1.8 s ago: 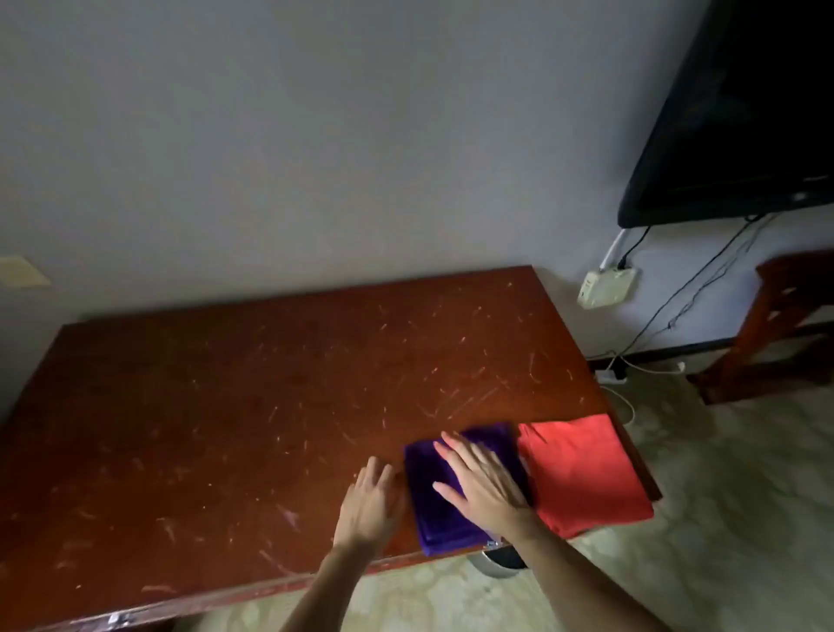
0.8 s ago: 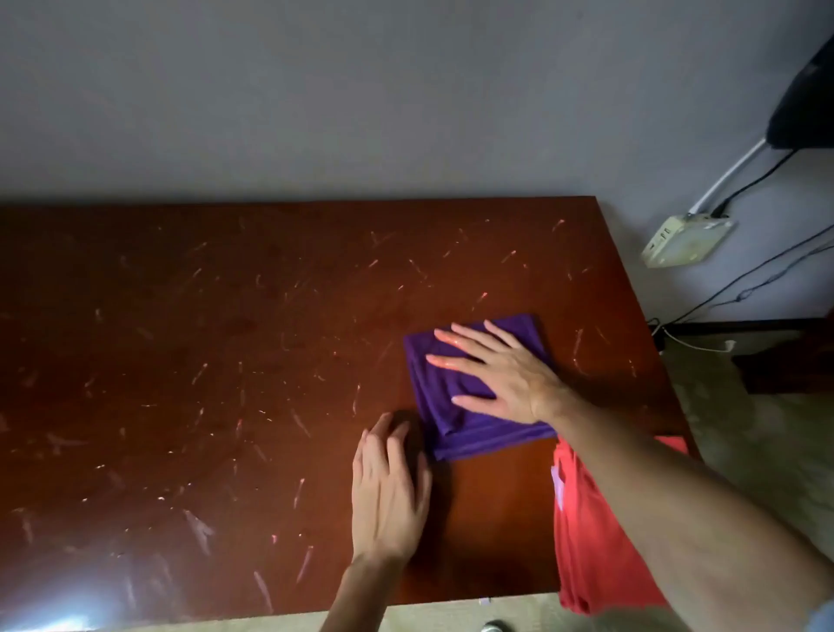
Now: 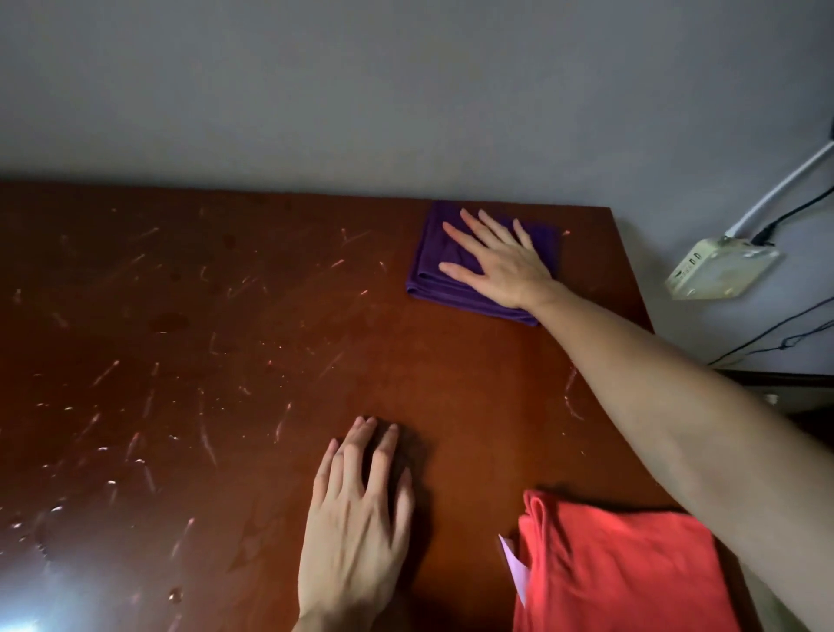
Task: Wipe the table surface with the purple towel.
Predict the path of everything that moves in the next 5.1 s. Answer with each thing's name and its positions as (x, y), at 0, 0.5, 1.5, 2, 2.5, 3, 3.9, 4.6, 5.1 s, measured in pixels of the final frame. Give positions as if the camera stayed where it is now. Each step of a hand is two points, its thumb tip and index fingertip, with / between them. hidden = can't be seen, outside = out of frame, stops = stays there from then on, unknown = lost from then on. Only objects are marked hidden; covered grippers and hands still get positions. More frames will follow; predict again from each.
purple towel: (483, 262) (571, 434) (568, 265) (423, 378) (253, 600) (324, 290) (177, 515) (175, 334) (224, 229)
left hand: (403, 477)/(392, 429) (424, 476)/(419, 433) (454, 414)/(453, 372) (299, 519)/(319, 499) (98, 590)/(129, 534) (84, 589)/(138, 530) (11, 601)/(30, 558) outside/(3, 529) outside/(13, 516)
right hand: (444, 267)/(448, 224) (534, 471)/(515, 388) (526, 259)/(541, 220) (356, 381)/(386, 319) outside/(183, 544) (291, 304)/(282, 266) (90, 544)/(144, 445) (139, 368)/(136, 315) (171, 242)/(202, 200)

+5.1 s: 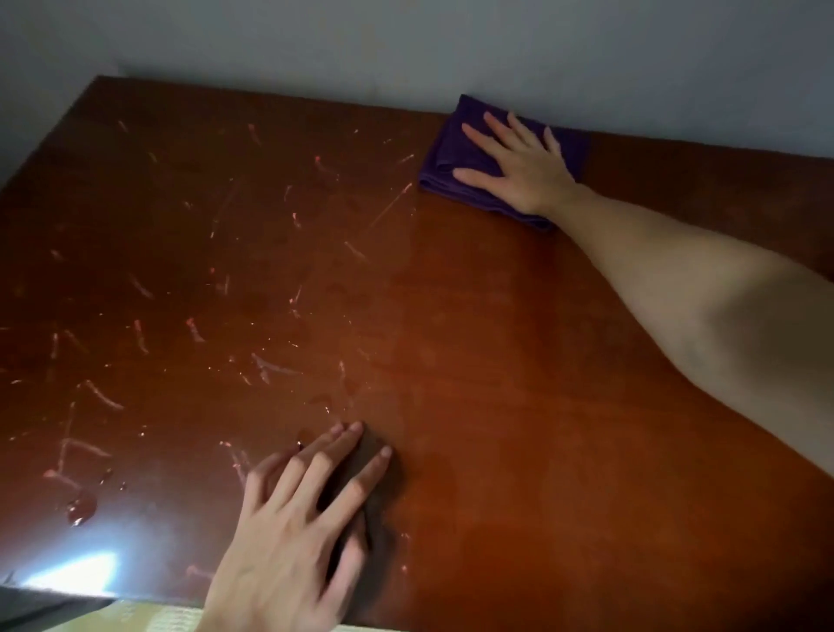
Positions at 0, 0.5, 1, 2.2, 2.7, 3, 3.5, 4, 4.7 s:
purple towel: (503, 162) (426, 441) (369, 391) (310, 378) (210, 441) (241, 268) (305, 132) (142, 394) (98, 302)
left hand: (365, 523)/(385, 452) (317, 500)/(305, 489) (189, 502)/(224, 448) (165, 496)/(172, 450) (24, 493)/(62, 423) (30, 492)/(70, 420) (54, 488)/(77, 409) outside/(6, 432) outside
right hand: (456, 172)/(466, 127) (345, 485)/(369, 370) (343, 454)/(306, 370) (234, 420)/(263, 324) (182, 496)/(140, 411) (222, 317)/(190, 256) (249, 140)/(276, 102) (59, 411)/(109, 323) (61, 340)/(52, 271)

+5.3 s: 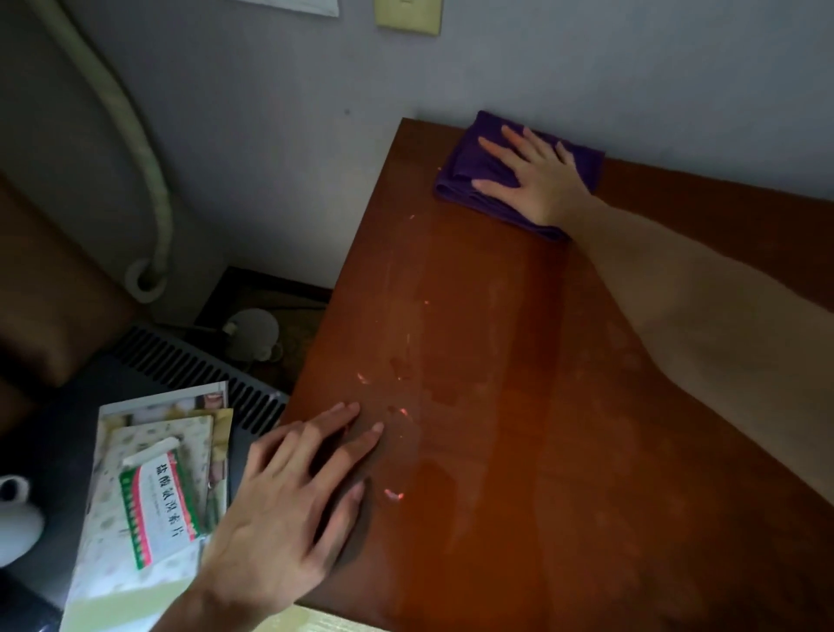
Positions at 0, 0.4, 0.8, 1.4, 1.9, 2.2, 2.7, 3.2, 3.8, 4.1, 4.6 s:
purple towel: (520, 176) (492, 254) (379, 452) (394, 312) (451, 163) (452, 173) (399, 458) (402, 464) (389, 443) (393, 440) (402, 437)
left hand: (359, 485)/(375, 433) (353, 474)/(346, 422) (265, 445)/(267, 433) (326, 412)/(326, 371) (355, 391)/(361, 360) (354, 388)/(359, 359) (308, 334)/(320, 322) (390, 379)/(382, 361) (271, 534)/(300, 506) (279, 432)/(285, 406) (278, 428)/(284, 403)
right hand: (475, 183)/(483, 142) (435, 259)/(461, 209) (305, 486)/(330, 393) (358, 338)/(346, 272) (411, 171)/(420, 131) (408, 179)/(424, 139) (336, 488)/(360, 395) (464, 408)/(489, 383) (392, 562)/(430, 533) (330, 450)/(360, 374) (364, 481)/(343, 388)

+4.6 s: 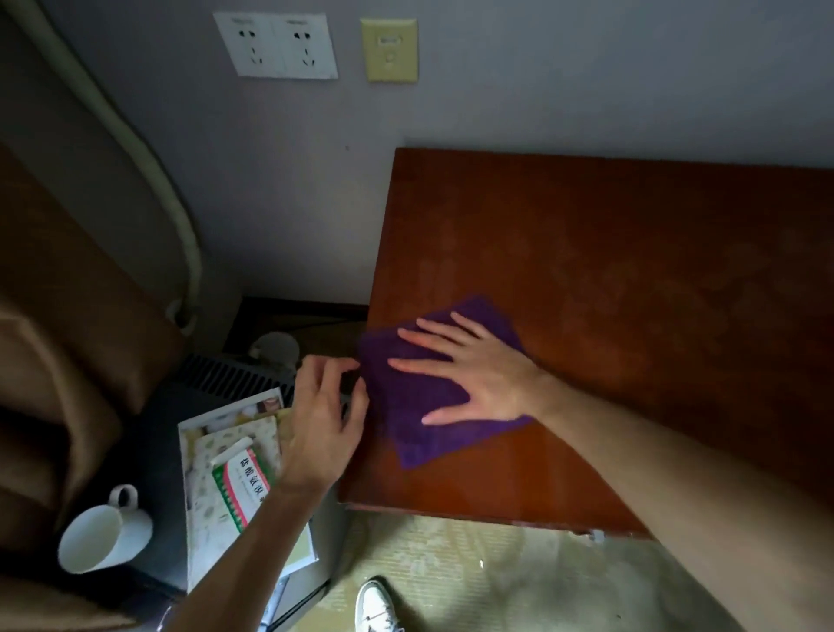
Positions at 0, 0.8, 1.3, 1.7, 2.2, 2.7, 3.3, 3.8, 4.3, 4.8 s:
purple towel: (446, 381) (462, 180) (551, 434) (572, 359) (569, 190) (612, 286) (682, 369) (658, 188) (699, 266) (831, 469)
left hand: (361, 381)/(357, 368) (416, 368)/(414, 341) (414, 372)/(408, 352) (487, 367)/(478, 334) (508, 372)/(505, 332) (508, 366)/(504, 330) (602, 339)/(578, 310) (634, 346)/(619, 312) (631, 333)/(620, 303) (739, 386)/(721, 353)
right hand: (424, 415)/(395, 353) (428, 179)/(443, 150) (509, 471)/(495, 399) (550, 392)/(518, 345) (540, 190)/(534, 165) (572, 295)/(575, 246) (664, 393)/(627, 345) (635, 185)/(629, 161) (672, 264)/(675, 232) (799, 491)/(764, 428)

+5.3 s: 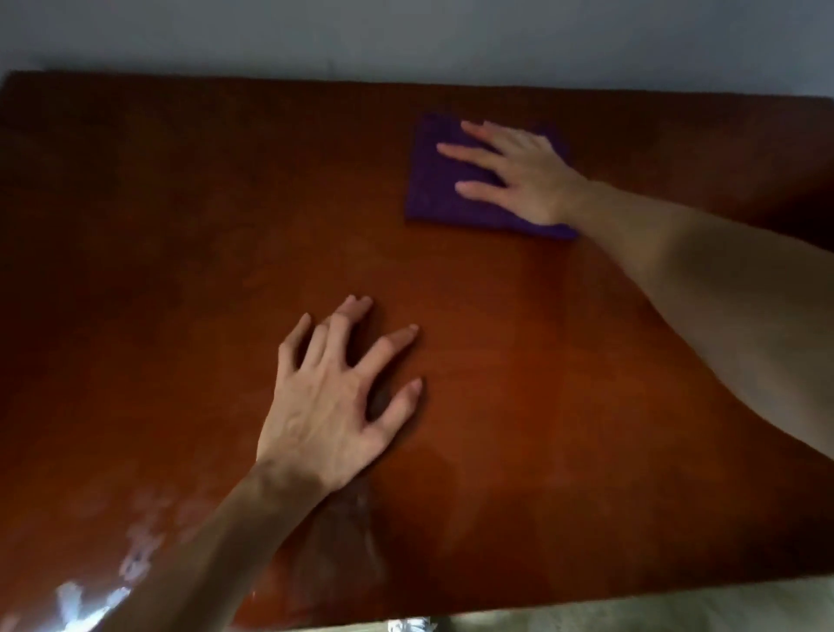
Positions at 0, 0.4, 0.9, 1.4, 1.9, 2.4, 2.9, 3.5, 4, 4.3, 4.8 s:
purple towel: (489, 176) (487, 128) (573, 377) (607, 363) (605, 132) (683, 308) (716, 377) (747, 137) (815, 225) (828, 280) (678, 129)
left hand: (415, 381)/(410, 331) (415, 373)/(409, 319) (419, 391)/(400, 352) (583, 359)/(567, 318) (638, 383)/(649, 335) (626, 369)/(626, 331) (702, 370)/(675, 324) (808, 313)/(781, 273) (802, 301)/(773, 275) (761, 292)/(734, 263) (699, 299)/(670, 262)
right hand: (460, 180)/(444, 144) (459, 124)/(455, 91) (562, 406)/(558, 335) (638, 408)/(582, 361) (601, 125)/(590, 95) (711, 325)/(698, 264) (780, 427)/(736, 358) (770, 128)/(751, 99) outside outside (691, 133)/(673, 98)

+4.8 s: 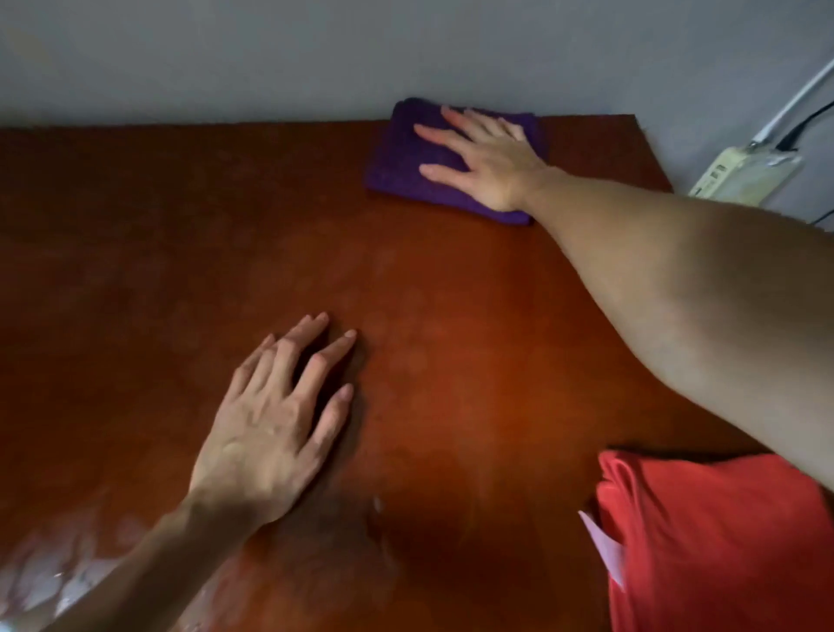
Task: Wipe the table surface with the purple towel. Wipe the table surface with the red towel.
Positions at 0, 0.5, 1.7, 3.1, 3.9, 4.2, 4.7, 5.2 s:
purple towel: (456, 160) (445, 290) (435, 593) stops
red towel: (723, 550) (723, 550) (674, 519) (513, 395) (448, 149) (432, 225) (362, 389) (345, 181)
left hand: (345, 388)/(350, 335) (295, 357)/(278, 327) (513, 459)/(508, 403) (353, 403)/(353, 356) (326, 393)/(337, 343) (316, 386)/(319, 338) (152, 468)/(185, 411) (144, 453)/(179, 391)
right hand: (423, 172)/(417, 130) (396, 314)/(411, 249) (656, 579)/(606, 505) (453, 436)/(446, 339) (398, 150)/(390, 110) (364, 230)/(382, 172) (284, 447)/(251, 361) (287, 197)/(271, 151)

